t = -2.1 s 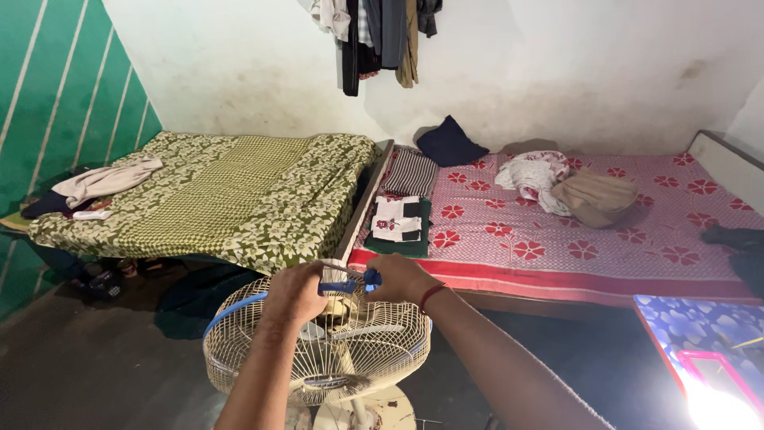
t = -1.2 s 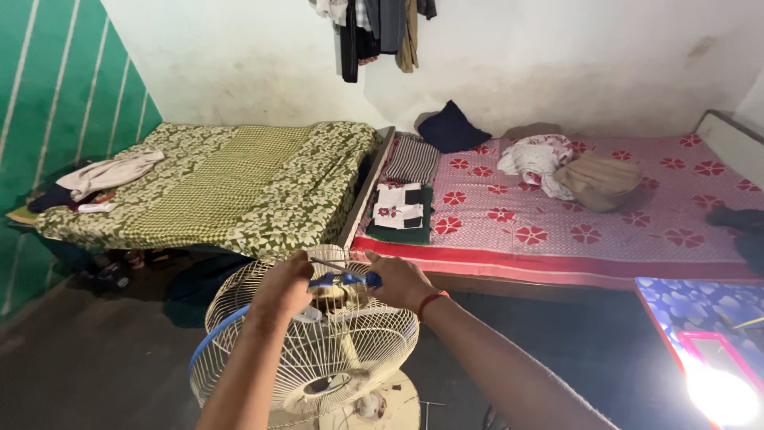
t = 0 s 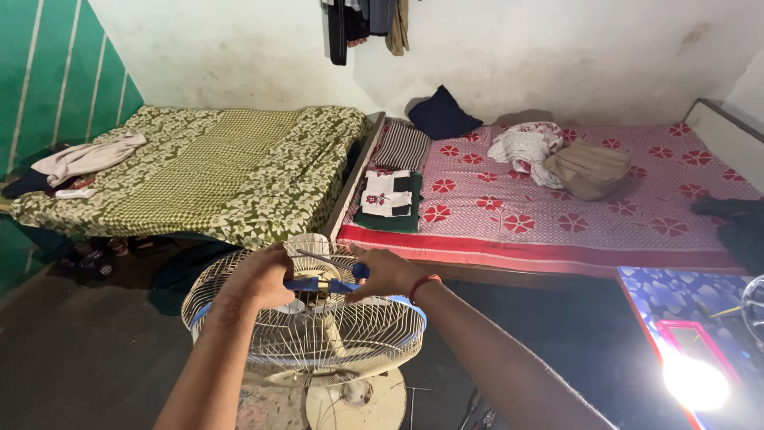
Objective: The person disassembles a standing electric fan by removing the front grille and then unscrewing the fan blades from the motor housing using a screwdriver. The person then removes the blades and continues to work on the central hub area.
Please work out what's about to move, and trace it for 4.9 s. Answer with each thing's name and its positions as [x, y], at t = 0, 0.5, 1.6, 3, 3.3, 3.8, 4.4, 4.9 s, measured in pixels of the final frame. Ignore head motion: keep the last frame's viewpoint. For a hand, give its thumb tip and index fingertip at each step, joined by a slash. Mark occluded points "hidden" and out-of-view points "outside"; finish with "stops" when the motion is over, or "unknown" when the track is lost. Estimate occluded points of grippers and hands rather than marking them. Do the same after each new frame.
front fan grille with blue rim: [313, 340] [327, 345] [329, 339] [348, 334] [350, 334] [361, 321] [381, 382] [441, 395]
blue-handled screwdriver: [356, 271] [353, 270] [358, 270] [348, 247] [367, 246] [370, 231] [400, 313] [444, 343]
left hand: [284, 293]/[287, 289] [293, 296]/[293, 286] [289, 297]/[292, 279] [299, 287]/[297, 275] [321, 282]/[315, 270] [324, 274]/[321, 257] [362, 333]/[361, 327] [387, 355]/[384, 338]
right hand: [353, 304]/[354, 257] [353, 293]/[360, 274] [362, 303]/[357, 246] [357, 279]/[365, 262] [369, 275]/[377, 261] [373, 251]/[377, 236] [405, 336]/[408, 322] [450, 366]/[456, 352]

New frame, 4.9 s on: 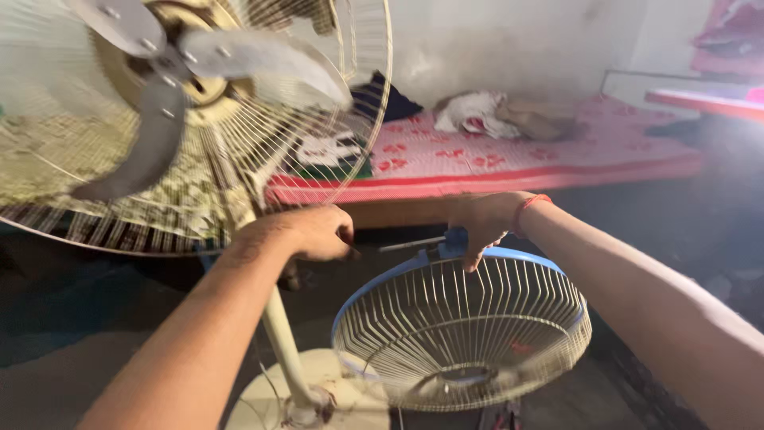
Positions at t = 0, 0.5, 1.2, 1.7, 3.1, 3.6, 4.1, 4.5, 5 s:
front fan grille with blue rim: [463, 334] [528, 317] [494, 305] [424, 293] stops
blue-handled screwdriver: [449, 240] [479, 344] [477, 371] [498, 318] [326, 31] outside outside outside outside
three-blade metal fan rotor: [171, 62] [171, 62] [171, 62] [171, 62] [171, 62] [190, 51] [227, 63] [210, 56] [220, 49]
left hand: [354, 261]/[345, 245] [372, 310]/[369, 294] [361, 327]/[357, 313] [377, 321]/[375, 300] [146, 113]/[154, 77] [227, 64]/[223, 50] [251, 75]/[246, 61] [234, 74]/[226, 54] [249, 67]/[245, 70]
right hand: [468, 273]/[470, 254] [495, 342]/[493, 337] [489, 381]/[480, 376] [504, 329]/[507, 327] [315, 47]/[356, 65] outside outside outside outside

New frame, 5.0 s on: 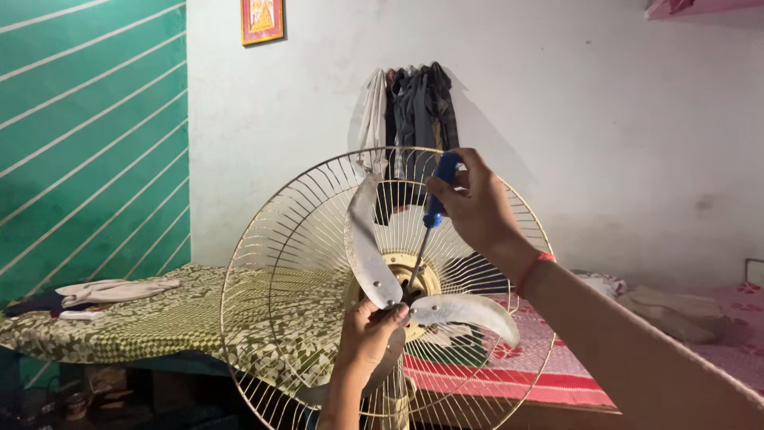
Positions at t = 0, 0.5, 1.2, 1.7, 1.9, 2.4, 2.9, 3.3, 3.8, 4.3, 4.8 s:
right hand: [429, 182]/[443, 161] [417, 188]/[430, 164] [421, 185]/[434, 174] [414, 185]/[429, 169] [413, 184]/[432, 169] [428, 166]/[435, 172] [435, 180]/[432, 201] [434, 189]/[438, 194] [436, 184]/[453, 168] [432, 184]/[453, 169] [427, 185]/[449, 162]

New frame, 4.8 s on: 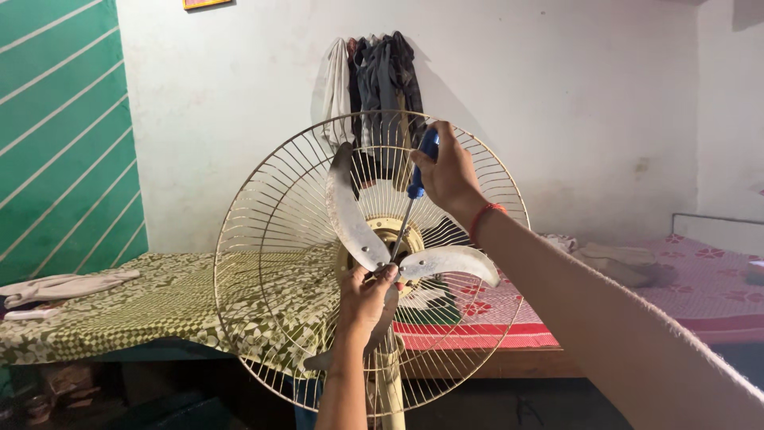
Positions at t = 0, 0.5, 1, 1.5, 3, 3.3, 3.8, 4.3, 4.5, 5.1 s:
blue-handled screwdriver: [415, 190] [411, 192] [409, 193] [409, 193] [405, 192] [401, 195] [394, 185] [384, 181] [382, 182] [349, 165]
three-blade metal fan rotor: [393, 268] [385, 272] [386, 272] [384, 273] [380, 272] [379, 275] [379, 272] [372, 266] [375, 271] [359, 295]
left hand: [396, 267]/[393, 264] [390, 268]/[388, 265] [390, 268]/[388, 268] [389, 269]/[384, 265] [385, 269]/[384, 270] [385, 272]/[382, 273] [384, 272]/[380, 269] [377, 267]/[374, 263] [377, 268]/[375, 262] [360, 293]/[353, 296]
right hand: [412, 154]/[431, 132] [409, 156]/[427, 130] [407, 156]/[423, 132] [407, 157]/[422, 134] [398, 157]/[414, 137] [397, 159]/[417, 130] [393, 151]/[423, 111] [383, 146]/[403, 125] [375, 147]/[382, 159] [328, 158]/[347, 116]

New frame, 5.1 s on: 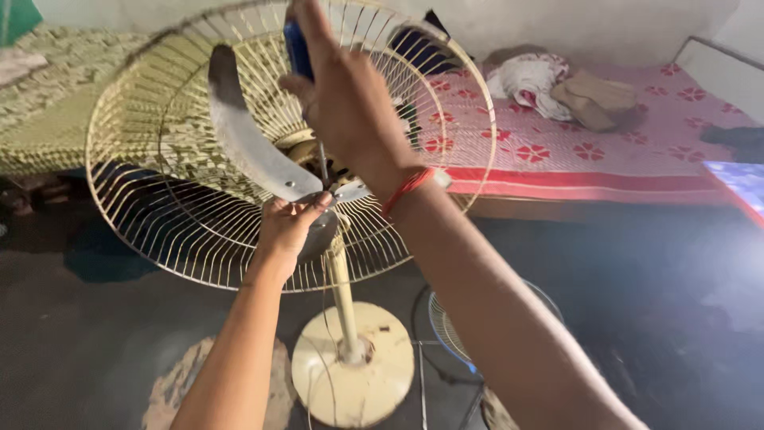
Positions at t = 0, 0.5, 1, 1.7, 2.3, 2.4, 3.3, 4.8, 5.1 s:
blue-handled screwdriver: [308, 90] [275, 96] [322, 113] [344, 97] [353, 96] [351, 94] [328, 88] [311, 127] [309, 143]
three-blade metal fan rotor: [327, 196] [307, 213] [318, 220] [302, 222] [314, 197] [311, 194] [307, 219] [307, 227] [305, 210]
left hand: [328, 197]/[321, 194] [316, 219]/[309, 211] [328, 221]/[314, 221] [282, 244]/[262, 235] [282, 209]/[289, 194] [282, 206]/[285, 201] [287, 209]/[307, 193] [272, 208]/[289, 205] [235, 187]/[235, 190]
right hand: [280, 79]/[301, 9] [269, 120]/[282, 81] [304, 130]/[322, 102] [330, 113]/[338, 89] [342, 102]/[350, 85] [337, 104]/[347, 86] [311, 103]/[318, 83] [306, 144]/[311, 126] [320, 141]/[319, 134]

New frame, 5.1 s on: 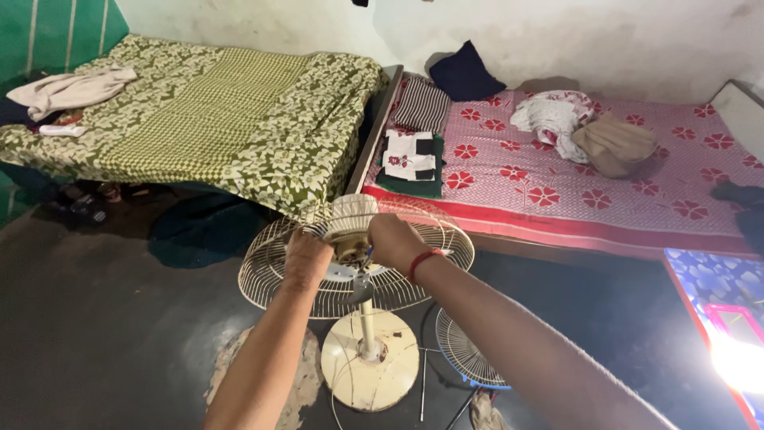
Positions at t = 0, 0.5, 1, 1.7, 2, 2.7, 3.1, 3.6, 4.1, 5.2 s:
blue-handled screwdriver: [370, 252] [374, 252] [381, 250] [386, 242] [382, 246] [381, 252] [371, 255] [371, 255] [372, 256] hidden
left hand: [320, 256]/[320, 258] [333, 241]/[334, 247] [332, 237]/[334, 240] [327, 242]/[332, 242] [328, 241]/[335, 236] [331, 242]/[339, 240] [329, 241]/[337, 237] [331, 249]/[341, 243] [325, 250]/[331, 248] [316, 247]/[330, 240]
right hand: [376, 251]/[376, 246] [368, 250]/[386, 240] [367, 247]/[392, 238] [383, 254]/[393, 245] [384, 254]/[390, 245] [388, 263]/[389, 247] [386, 250]/[391, 250] [388, 252]/[386, 252] [385, 250]/[386, 251] [372, 260]/[378, 262]

